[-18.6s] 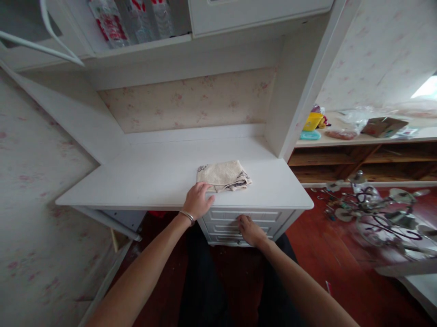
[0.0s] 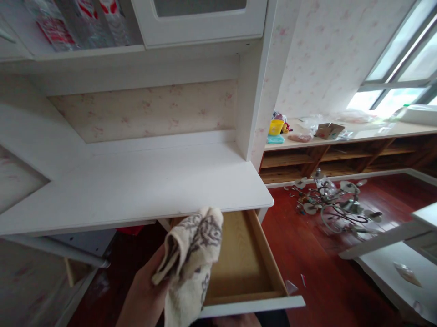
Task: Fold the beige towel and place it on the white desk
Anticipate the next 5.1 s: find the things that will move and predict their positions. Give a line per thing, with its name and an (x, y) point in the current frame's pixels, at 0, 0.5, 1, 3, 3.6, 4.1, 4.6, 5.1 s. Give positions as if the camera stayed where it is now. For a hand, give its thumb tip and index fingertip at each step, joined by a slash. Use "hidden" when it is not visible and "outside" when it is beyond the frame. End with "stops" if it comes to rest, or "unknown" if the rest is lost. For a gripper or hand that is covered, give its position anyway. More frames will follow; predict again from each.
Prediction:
beige patterned towel: (191, 262) (162, 279) (134, 296) hidden hidden (185, 231) (184, 206) (182, 185)
white-fronted wooden drawer: hidden (217, 234) (212, 224) (210, 220) stops

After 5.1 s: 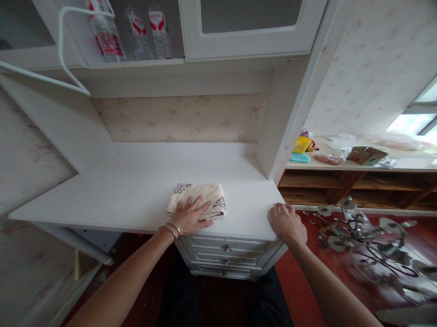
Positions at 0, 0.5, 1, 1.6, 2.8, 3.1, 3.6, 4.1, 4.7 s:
left hand: (212, 224)/(210, 206) (209, 214)/(210, 203) (156, 202)/(154, 198) (156, 204)/(156, 199) (155, 204)/(156, 199) (155, 204)/(156, 199) (154, 205)/(156, 199) (154, 205)/(155, 200) (151, 205)/(155, 203)

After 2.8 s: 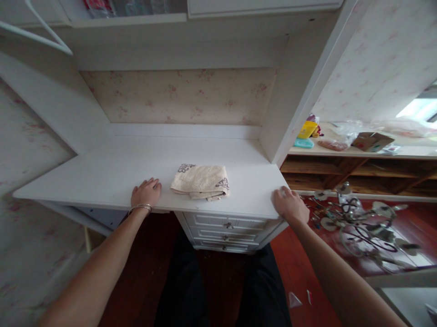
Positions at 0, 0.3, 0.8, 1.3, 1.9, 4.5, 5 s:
right hand: (278, 190)/(279, 189) (278, 189)/(280, 188) (278, 189)/(280, 189) (278, 189)/(279, 189) (279, 189)/(281, 188) (214, 194)/(213, 179) (202, 188)/(197, 177)

